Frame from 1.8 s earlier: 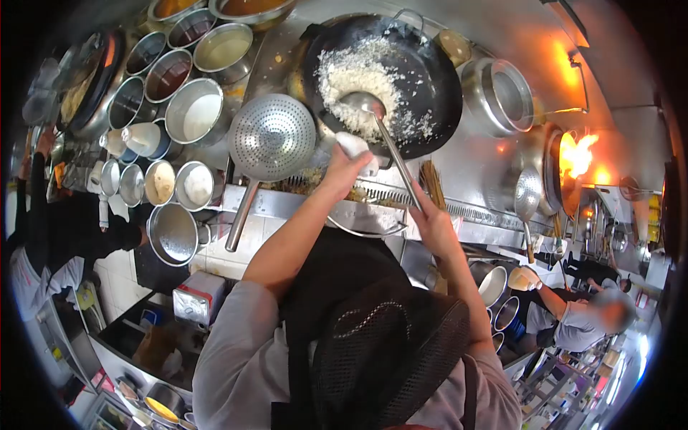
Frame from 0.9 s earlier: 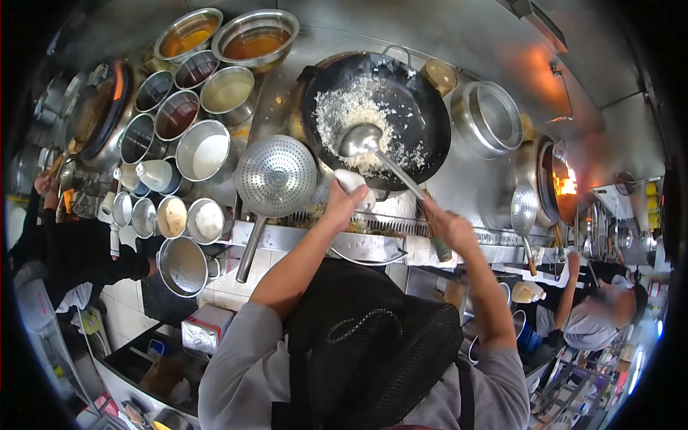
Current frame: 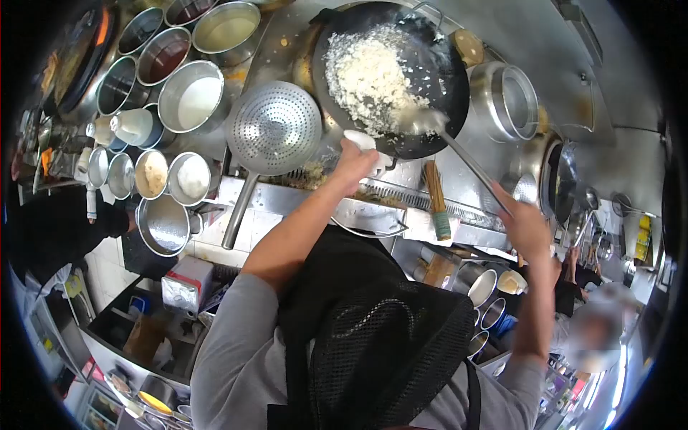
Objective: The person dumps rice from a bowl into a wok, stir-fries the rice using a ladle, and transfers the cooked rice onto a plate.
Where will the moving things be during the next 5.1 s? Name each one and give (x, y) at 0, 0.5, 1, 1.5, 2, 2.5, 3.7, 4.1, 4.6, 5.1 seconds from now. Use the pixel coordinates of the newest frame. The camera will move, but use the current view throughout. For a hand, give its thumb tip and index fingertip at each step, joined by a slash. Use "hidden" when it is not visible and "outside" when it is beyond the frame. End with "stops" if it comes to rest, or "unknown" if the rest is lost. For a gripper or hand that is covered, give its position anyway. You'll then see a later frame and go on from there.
black wok: (391, 81) (392, 80) (394, 82) (407, 98) (401, 159) (430, 137) (394, 79) (394, 81) (400, 84) (401, 86)
steel ladle with wooden handle: (473, 167) (413, 110) (399, 122) (457, 178) (453, 197) (470, 188) (491, 79) (482, 101) (466, 167) (476, 106)
white cloth: (363, 145) (363, 146) (364, 148) (381, 168) (382, 253) (404, 194) (374, 152) stops
left hand: (374, 155)/(362, 140) (375, 156)/(364, 138) (379, 152)/(369, 137) (391, 175)/(389, 164) (394, 242)/(389, 227) (413, 201)/(411, 193) (386, 152)/(369, 148) (385, 153)/(371, 148) (386, 153)/(375, 146) (387, 156)/(377, 148)
right hand: (497, 208)/(491, 178) (417, 147)/(428, 126) (420, 175)/(424, 148) (477, 232)/(480, 208) (473, 236)/(473, 212) (491, 222)/(487, 197) (517, 21)/(520, 54) (492, 59)/(501, 89) (471, 170)/(476, 185) (502, 103)/(498, 124)

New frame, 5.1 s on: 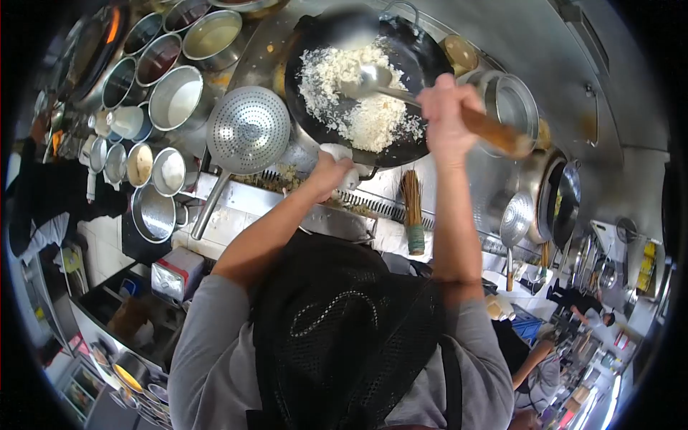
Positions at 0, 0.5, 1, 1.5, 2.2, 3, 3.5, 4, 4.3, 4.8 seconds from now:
steel ladle with wooden handle: (417, 101) (468, 155) (443, 98) (420, 75) (417, 76) (413, 100) (414, 115) (480, 113) (437, 92) (442, 77)
right hand: (449, 95)/(448, 121) (513, 134)/(507, 161) (507, 78)/(498, 100) (448, 29)/(455, 54) (427, 30)/(435, 67) (434, 98)/(434, 119) (456, 104)/(455, 130) (537, 79)/(531, 103) (500, 60)/(496, 81) (495, 35)/(492, 58)

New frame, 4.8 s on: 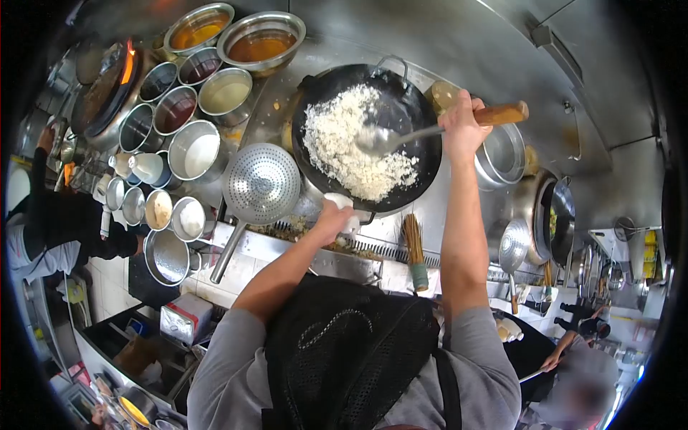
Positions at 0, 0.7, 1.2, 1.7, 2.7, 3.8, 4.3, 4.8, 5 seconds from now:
steel ladle with wooden handle: (428, 131) (432, 127) (411, 144) (389, 198) (425, 186) (425, 205) (411, 172) (396, 210) (424, 202)
right hand: (468, 88)/(467, 109) (465, 79)/(465, 104) (433, 92)/(442, 121) (415, 202)/(414, 214) (451, 172)/(452, 193) (461, 180)/(462, 207) (449, 171)/(447, 191) (414, 244)/(409, 224) (417, 252)/(431, 226)

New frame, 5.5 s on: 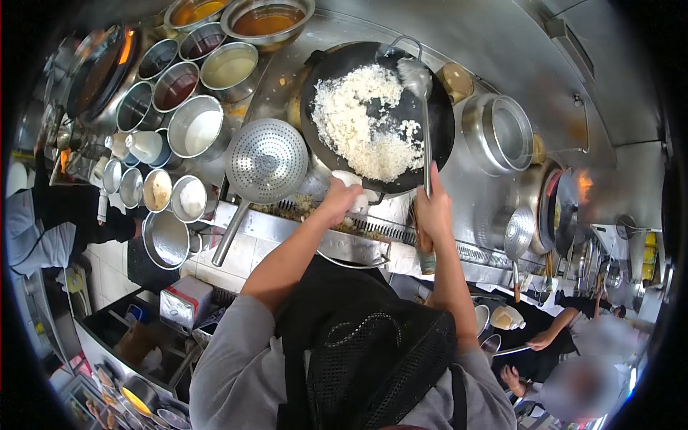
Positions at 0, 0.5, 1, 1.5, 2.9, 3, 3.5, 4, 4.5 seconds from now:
black wok: (377, 118) (376, 118) (375, 119) (373, 119) (375, 117) (374, 116) (373, 117) (379, 123) (384, 168)
steel ladle with wooden handle: (427, 145) (427, 180) (406, 194) (410, 185) (402, 141) (425, 138) (422, 128) (457, 196) (450, 249)
white cloth: (350, 183) (351, 182) (350, 182) (351, 182) (350, 183) (349, 183) (350, 184) (353, 184) (365, 235)
left hand: (358, 188)/(353, 180) (360, 187)/(350, 176) (360, 188)/(353, 179) (361, 188)/(348, 176) (359, 189)/(349, 175) (358, 189)/(349, 176) (360, 190)/(350, 177) (366, 188)/(361, 180) (370, 236)/(369, 229)
right hand: (417, 190)/(429, 165) (436, 232)/(440, 203) (439, 250)/(434, 224) (441, 239)/(437, 209) (415, 191)/(420, 172) (427, 183)/(435, 162) (415, 174)/(424, 153) (469, 249)/(474, 225) (482, 303)/(479, 279)

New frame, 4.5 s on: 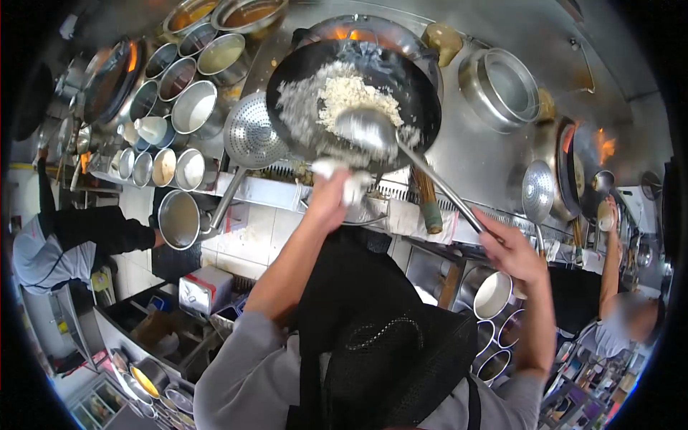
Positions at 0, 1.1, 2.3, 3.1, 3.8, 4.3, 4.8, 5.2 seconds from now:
black wok: (354, 105) (365, 112) (360, 77) (351, 78) stops
steel ladle with wooden handle: (435, 180) (409, 137) (426, 94) (411, 130) (355, 112) (371, 122) (398, 127) (414, 97)
white cloth: (344, 176) (356, 199) (340, 139) stops
left hand: (349, 176)/(348, 171) (362, 199)/(357, 188) (352, 141)/(351, 140) (349, 140)/(340, 133) stops
right hand: (484, 243)/(478, 215) (442, 194)/(438, 162) (428, 135)/(436, 120) (458, 174)/(438, 139) (390, 168)/(380, 132) (410, 179)/(397, 144) (435, 179)/(419, 143) (459, 142)/(448, 114)

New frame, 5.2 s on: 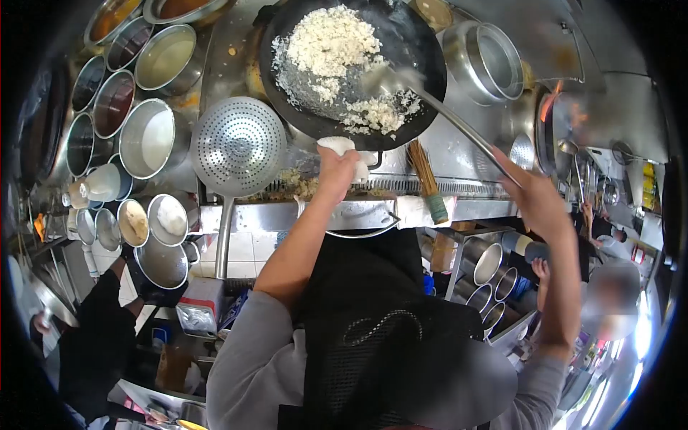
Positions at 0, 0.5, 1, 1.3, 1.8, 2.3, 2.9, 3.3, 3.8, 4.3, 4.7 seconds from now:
black wok: (353, 70) (355, 66) (355, 66) (356, 66) (361, 78) (398, 153) (391, 116) (382, 124) (401, 133) (383, 117) (370, 119)
steel ladle with wooden handle: (457, 124) (432, 85) (382, 88) (419, 76) (453, 149) (476, 208) (459, 200) (439, 163) (468, 202) (467, 211) (438, 160)
white cloth: (343, 148) (341, 147) (341, 149) (340, 148) (352, 165) (379, 241) (375, 192) (372, 227) (380, 207) (363, 199) (358, 224)
left hand: (354, 154)/(340, 139) (352, 153)/(338, 139) (355, 154)/(340, 141) (353, 153)/(343, 139) (368, 161)/(352, 145) (394, 220)/(388, 209) (383, 201)/(381, 194) (382, 223)/(374, 206) (391, 203)/(392, 199) (372, 214)/(365, 199) (370, 223)/(361, 205)
right hand: (505, 186)/(496, 154) (429, 131)/(434, 111) (396, 135)/(401, 107) (416, 123)/(423, 98) (466, 197)/(470, 174) (510, 257)/(509, 230) (496, 239)/(486, 213) (465, 206)/(463, 177) (503, 233)/(493, 207) (504, 253)/(493, 224) (464, 214)/(465, 186)

